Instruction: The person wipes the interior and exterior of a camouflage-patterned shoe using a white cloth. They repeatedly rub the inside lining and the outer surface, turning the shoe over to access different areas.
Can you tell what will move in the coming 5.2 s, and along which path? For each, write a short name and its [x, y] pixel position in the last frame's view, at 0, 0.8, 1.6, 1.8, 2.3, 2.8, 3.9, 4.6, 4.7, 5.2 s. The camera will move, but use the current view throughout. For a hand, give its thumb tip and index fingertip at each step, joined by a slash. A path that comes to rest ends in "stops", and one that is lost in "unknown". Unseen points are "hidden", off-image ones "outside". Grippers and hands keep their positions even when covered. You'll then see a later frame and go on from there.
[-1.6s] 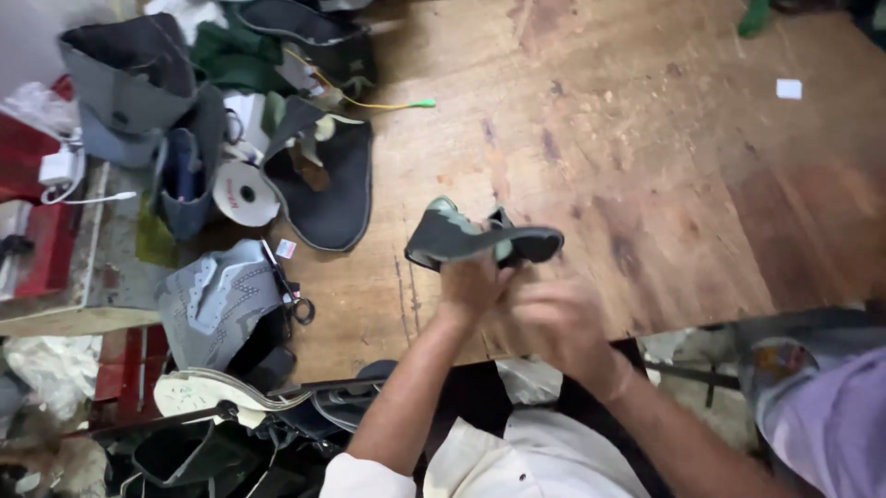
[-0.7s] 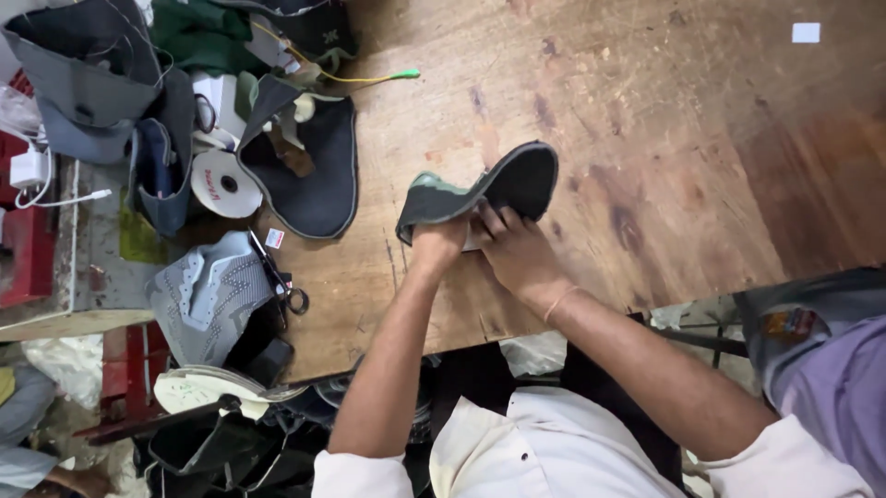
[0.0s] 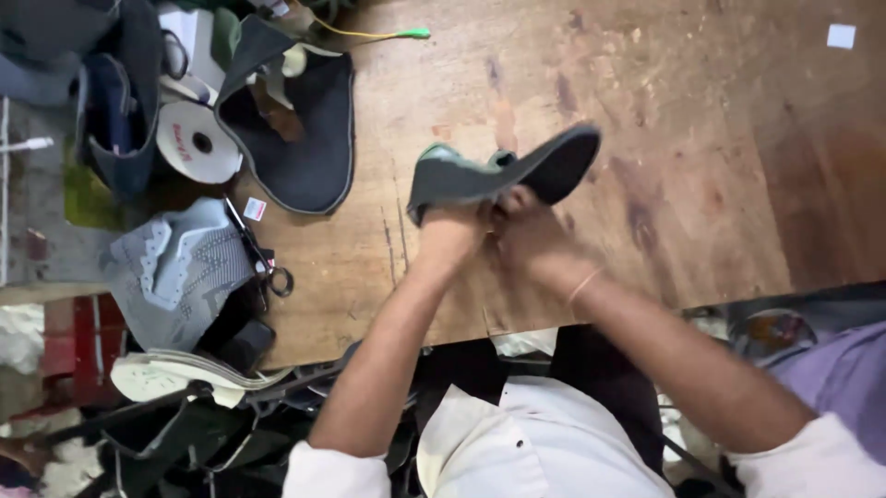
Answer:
black shoe upper with green trim: [498, 173] [526, 189] [525, 185] [452, 200] [551, 214] [493, 193] [505, 188] [504, 203] [500, 197] [472, 202]
left hand: [492, 215]/[490, 198] [534, 269]/[510, 219] [459, 197]/[456, 161] [416, 218]/[409, 186] [593, 337]/[596, 317] [520, 206]/[509, 201] [525, 209]/[528, 185] [501, 209]/[512, 179] [502, 205]/[511, 179] [485, 193]/[490, 177]
right hand: [504, 239]/[500, 214] [512, 210]/[511, 195] [479, 263]/[484, 214] [444, 253]/[444, 209] [527, 252]/[520, 215] [546, 213]/[538, 204] [537, 207]/[526, 191] [529, 272]/[533, 228] [521, 261]/[522, 219] [528, 247]/[527, 220]

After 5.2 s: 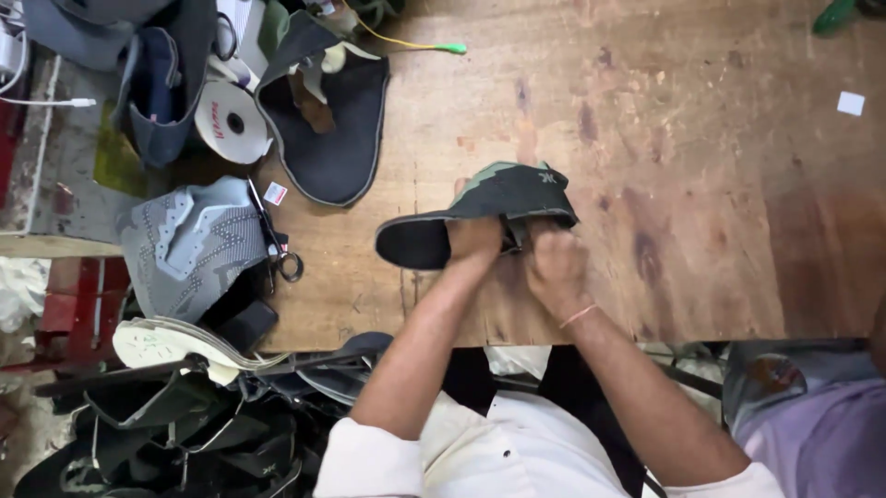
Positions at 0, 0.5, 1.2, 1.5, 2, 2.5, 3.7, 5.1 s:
black shoe upper with green trim: [485, 205] [483, 202] [490, 204] [492, 206] [486, 198] [523, 201] [556, 244] hidden
black shoe upper with green trim: [324, 118] [324, 118] [324, 118] [324, 118] [324, 118] [324, 118] [324, 118] [415, 78]
left hand: [500, 197]/[506, 182] [493, 199]/[499, 186] [503, 227]/[497, 187] [505, 232]/[500, 195] [501, 222]/[492, 188] [511, 320]/[500, 303] [525, 305]/[505, 274] [450, 376]/[415, 356]
right hand: [534, 255]/[535, 228] [530, 243]/[536, 239] [522, 267]/[514, 234] [526, 251]/[521, 229] [519, 248]/[521, 236] [548, 221]/[539, 199] [528, 297]/[520, 261] [481, 54]/[484, 37]

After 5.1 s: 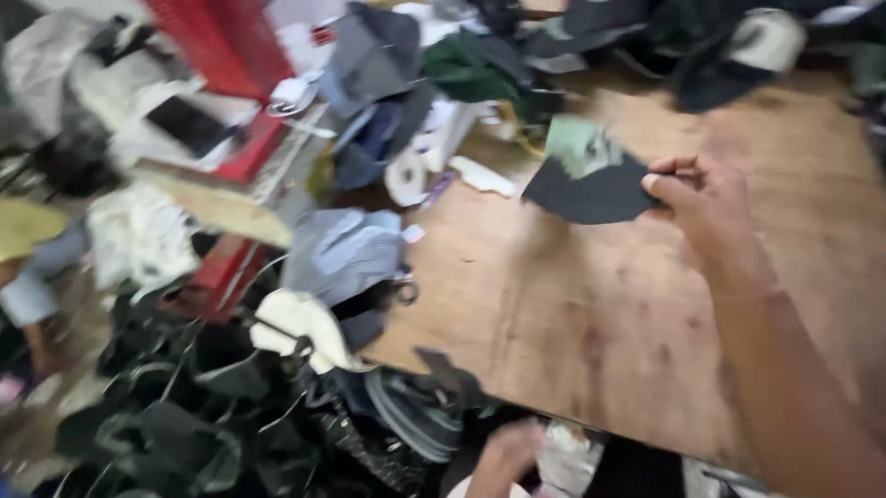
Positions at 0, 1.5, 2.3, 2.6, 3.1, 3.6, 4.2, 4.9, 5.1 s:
black shoe upper with green trim: [588, 180] [709, 307] [711, 397] [718, 384] [675, 352] [607, 273] [631, 294] [624, 297] [624, 302]
left hand: [517, 451]/[488, 418] [630, 333]/[655, 319] [665, 389]/[667, 347] [657, 308]/[647, 265] outside/[762, 495] [606, 316]/[601, 308] [641, 332]/[648, 325] [627, 340]/[623, 338] [634, 325]/[631, 323]
right hand: [654, 177]/[659, 166] [684, 340]/[696, 330] [646, 355]/[658, 331] [653, 351]/[658, 326] [628, 356]/[630, 325] [612, 349]/[630, 319] [617, 356]/[631, 333] [607, 354]/[627, 343] [612, 358]/[632, 341]

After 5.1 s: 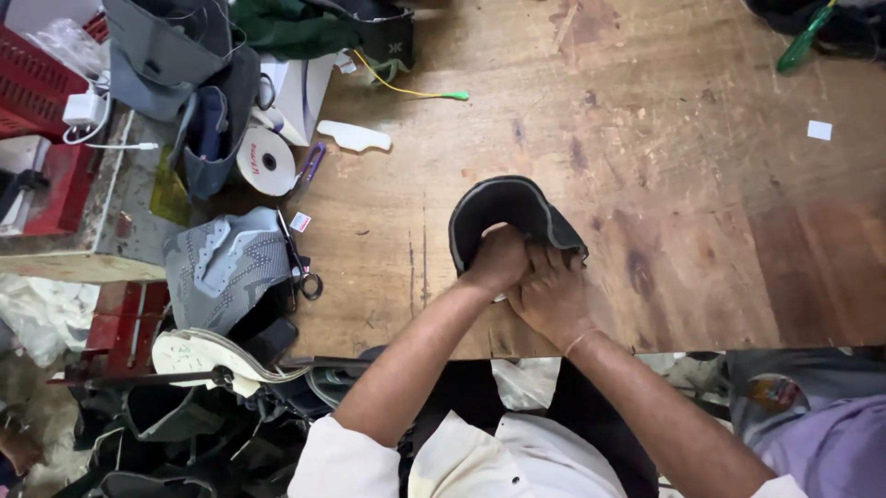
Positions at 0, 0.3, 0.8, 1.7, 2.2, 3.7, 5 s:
black shoe upper with green trim: [512, 225] [510, 218] [506, 205] [538, 248] [532, 287] [555, 223] [556, 212]
left hand: [530, 243]/[529, 241] [536, 231]/[533, 234] [528, 232]/[529, 231] [525, 289]/[536, 250] [530, 317]/[537, 267] [529, 236]/[529, 222] [543, 291]/[548, 271]
right hand: [509, 286]/[525, 262] [511, 285]/[526, 265] [506, 306]/[527, 257] [560, 256]/[565, 251] [547, 314]/[548, 280] [563, 277]/[554, 253] [562, 240]/[558, 238]

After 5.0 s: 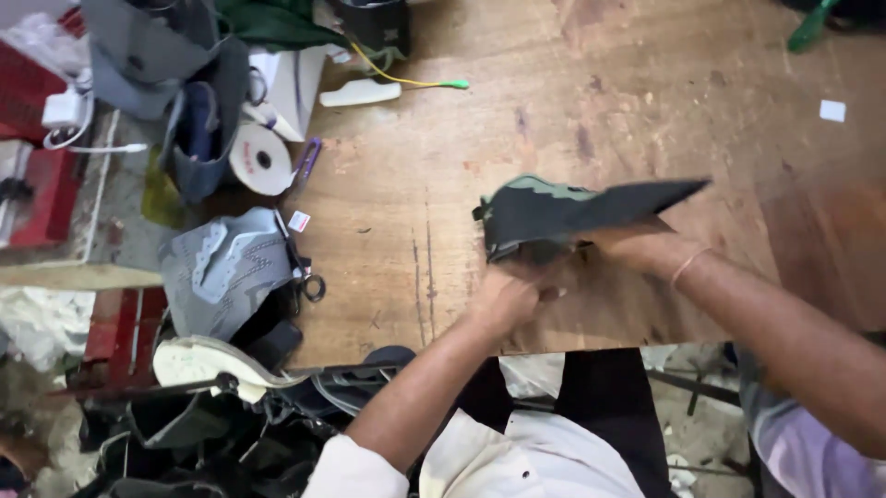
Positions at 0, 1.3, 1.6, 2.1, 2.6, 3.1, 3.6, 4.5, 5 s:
black shoe upper with green trim: [568, 214] [557, 256] [551, 250] [500, 252] [492, 249] [485, 249] [498, 271] [495, 246] [495, 247]
left hand: [555, 298]/[560, 276] [504, 314]/[496, 281] [521, 297]/[518, 261] [518, 250]/[516, 231] [516, 245]/[513, 243] [509, 247]/[508, 239] [513, 273]/[506, 244] [517, 257]/[515, 228] [466, 247]/[464, 222]
right hand: [573, 243]/[569, 241] [531, 271]/[533, 249] [562, 253]/[553, 227] [545, 267]/[538, 246] [520, 276]/[532, 253] [533, 280]/[531, 265] [535, 271]/[539, 253] [520, 299]/[525, 264] [519, 271]/[527, 267]

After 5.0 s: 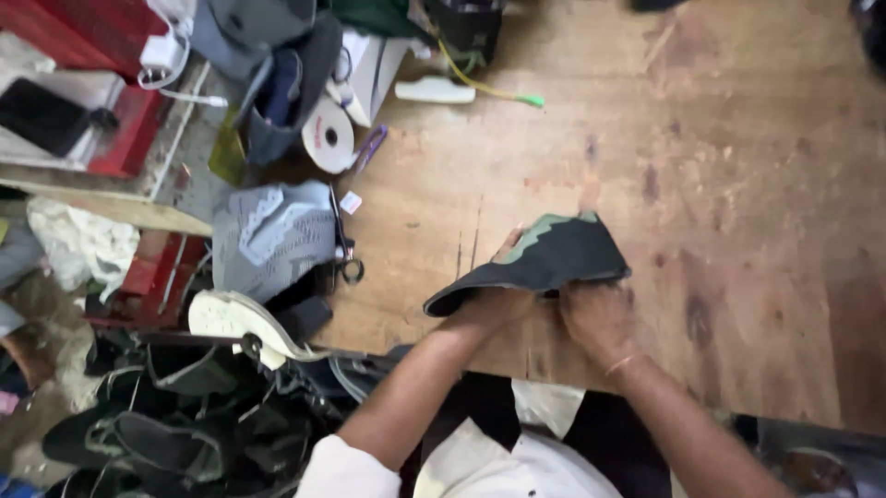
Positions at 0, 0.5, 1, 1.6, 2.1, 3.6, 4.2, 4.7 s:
black shoe upper with green trim: [543, 259] [518, 258] [548, 270] [611, 349] [625, 308] hidden hidden hidden
black shoe upper with green trim: [464, 28] [464, 28] [464, 28] [464, 28] [464, 28] outside [646, 307] [645, 286]
left hand: [515, 253]/[518, 228] [525, 275]/[528, 250] [541, 327]/[540, 297] [602, 437]/[612, 411] [572, 357]/[566, 328] [383, 315]/[346, 291] [569, 299]/[588, 272] [560, 289]/[581, 275]
right hand: [561, 287]/[569, 285] [557, 304]/[548, 278] [579, 259]/[566, 240] [561, 352]/[574, 306] [597, 338]/[594, 299] [514, 101]/[505, 92] [638, 308]/[674, 247] [593, 332]/[595, 317]

